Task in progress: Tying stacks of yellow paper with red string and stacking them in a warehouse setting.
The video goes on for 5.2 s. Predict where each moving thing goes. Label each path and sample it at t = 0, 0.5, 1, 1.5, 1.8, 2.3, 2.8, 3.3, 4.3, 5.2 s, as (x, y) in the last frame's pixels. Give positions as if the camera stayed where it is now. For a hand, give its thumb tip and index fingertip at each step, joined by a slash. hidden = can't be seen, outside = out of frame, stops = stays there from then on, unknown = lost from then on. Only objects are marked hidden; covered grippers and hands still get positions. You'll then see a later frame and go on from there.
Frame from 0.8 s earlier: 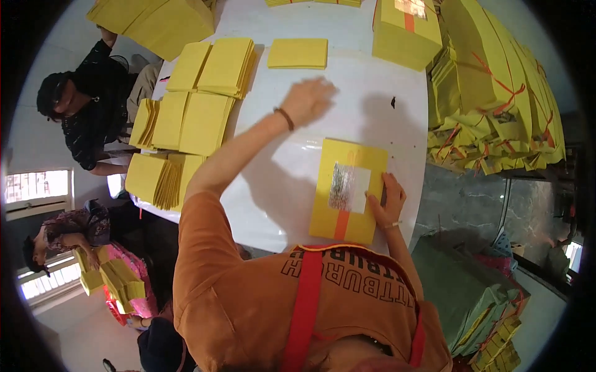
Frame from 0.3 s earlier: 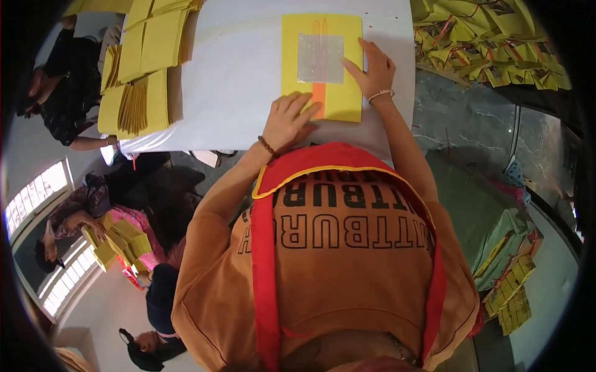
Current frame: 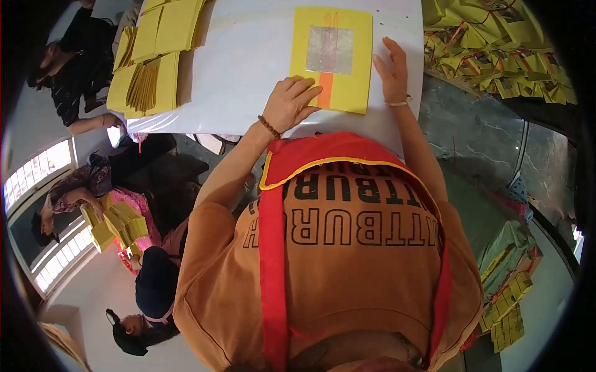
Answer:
left hand: (314, 108)/(319, 87) (313, 94)/(311, 89) (314, 83)/(311, 82) (315, 81)/(312, 83) (316, 81)/(314, 83) (314, 80)/(313, 84) (297, 80)/(307, 56) (293, 75)/(308, 65) (303, 66)/(306, 68) (305, 59)/(298, 62)
right hand: (368, 60)/(380, 41) (361, 83)/(357, 82) (369, 77)/(361, 83) (373, 75)/(363, 75) (376, 74)/(364, 75) (372, 79)/(363, 74) (363, 84)/(365, 75) (371, 89)/(364, 71) (363, 74)/(372, 65) (363, 72)/(371, 60)

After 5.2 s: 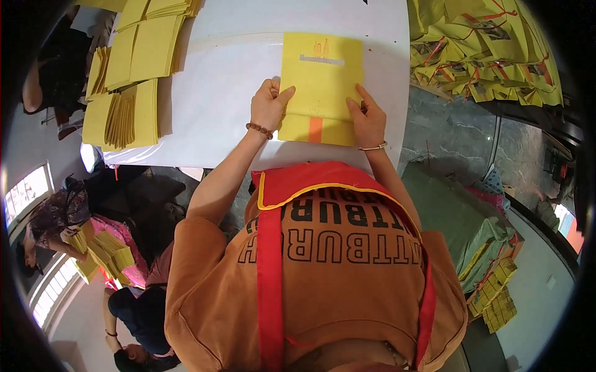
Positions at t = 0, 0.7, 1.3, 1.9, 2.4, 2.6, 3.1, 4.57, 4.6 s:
yellow paper sheets with silver foil and an orange stripe: (320, 89) (319, 90) (320, 90) (320, 90) (321, 92) (319, 93) outside outside outside
left hand: (292, 89)/(284, 91) (336, 119)/(341, 83) (322, 112)/(334, 77) (316, 115)/(325, 80) (315, 121)/(328, 92) (321, 115)/(332, 95) outside outside outside
right hand: (350, 102)/(357, 88) (349, 104)/(356, 89) (310, 142)/(320, 108) (315, 133)/(319, 107) (338, 107)/(349, 82) (350, 103)/(356, 78) (357, 100)/(370, 82) (345, 108)/(362, 87) (345, 108)/(361, 87)

